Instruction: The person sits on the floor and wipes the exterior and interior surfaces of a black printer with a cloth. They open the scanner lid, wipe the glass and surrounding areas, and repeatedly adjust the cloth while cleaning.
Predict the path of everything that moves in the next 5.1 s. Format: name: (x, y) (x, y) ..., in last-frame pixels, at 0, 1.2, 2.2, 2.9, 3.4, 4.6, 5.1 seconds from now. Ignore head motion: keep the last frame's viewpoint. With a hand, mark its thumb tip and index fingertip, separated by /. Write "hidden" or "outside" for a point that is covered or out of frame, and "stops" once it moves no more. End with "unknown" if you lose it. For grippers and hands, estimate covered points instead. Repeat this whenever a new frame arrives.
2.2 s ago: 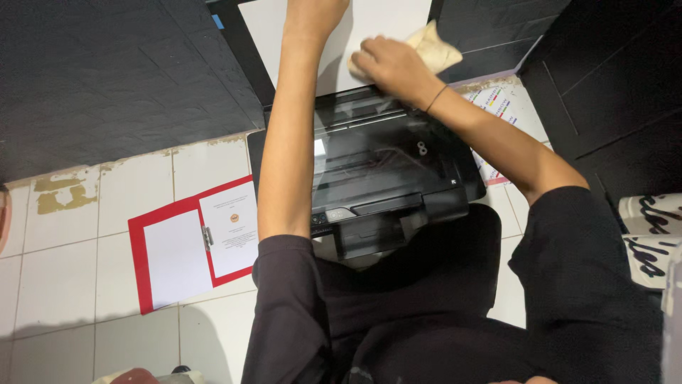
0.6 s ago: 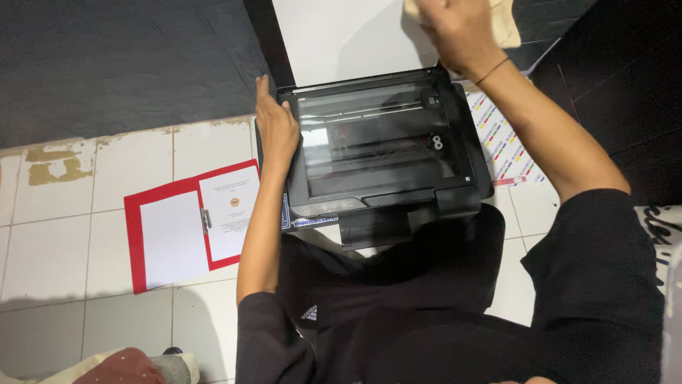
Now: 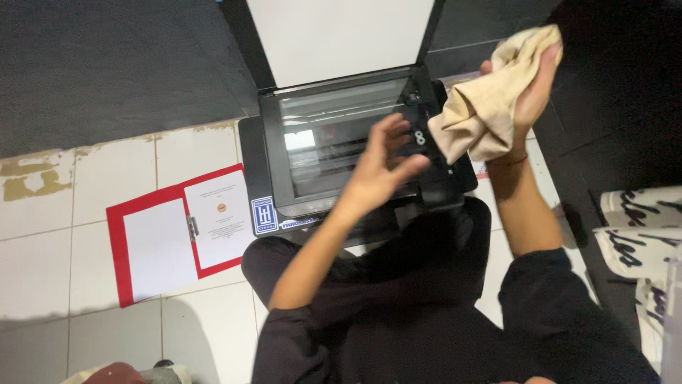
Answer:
beige cleaning cloth: (492, 96) (533, 126) (554, 87) (523, 110) (534, 99) (478, 39) (427, 18)
left hand: (419, 157)/(395, 114) (535, 96)/(552, 65) (492, 141)/(482, 104) (497, 122)/(477, 103) (504, 131)/(509, 120) (307, 88)/(302, 83) (265, 51)/(213, 43)
right hand: (552, 50)/(533, 32) (541, 125)/(565, 75) (612, 65)/(595, 52) (568, 104)/(548, 84) (584, 100)/(560, 82) (492, 32)/(495, 17) (407, 23)/outside

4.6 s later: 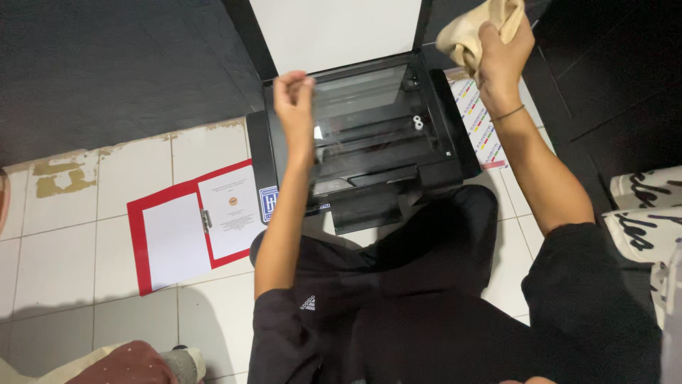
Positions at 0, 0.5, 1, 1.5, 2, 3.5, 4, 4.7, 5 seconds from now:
beige cleaning cloth: (477, 30) (424, 10) (382, 10) (387, 35) (410, 27) (366, 7) (312, 45) (285, 22) (291, 49)
left hand: (308, 81)/(304, 76) (270, 47)/(221, 40) (274, 46)/(242, 32) (273, 46)/(246, 31) (273, 46)/(248, 32) (258, 51)/(243, 28) (257, 55)/(238, 27) (255, 58)/(245, 35) (256, 60)/(249, 33)
right hand: (491, 23)/(495, 7) (405, 15)/outside (358, 23)/(342, 2) (373, 62)/(351, 47) (396, 58)/(372, 44) (347, 11)/outside (298, 67)/(272, 55) (261, 33)/(245, 14) (273, 66)/(254, 44)

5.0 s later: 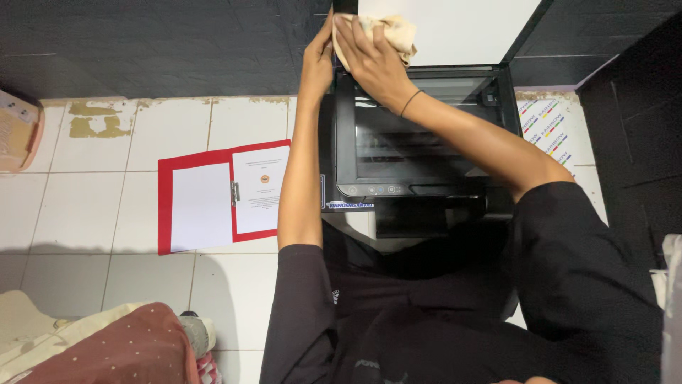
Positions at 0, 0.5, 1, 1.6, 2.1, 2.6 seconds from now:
beige cleaning cloth: (380, 38) (379, 37) (382, 8) (474, 59) (635, 34) (608, 31)
right hand: (355, 53)/(345, 26) (356, 63)/(340, 41) (353, 15)/outside (440, 66)/(425, 48) (588, 21)/(587, 19) (557, 22)/(560, 18)

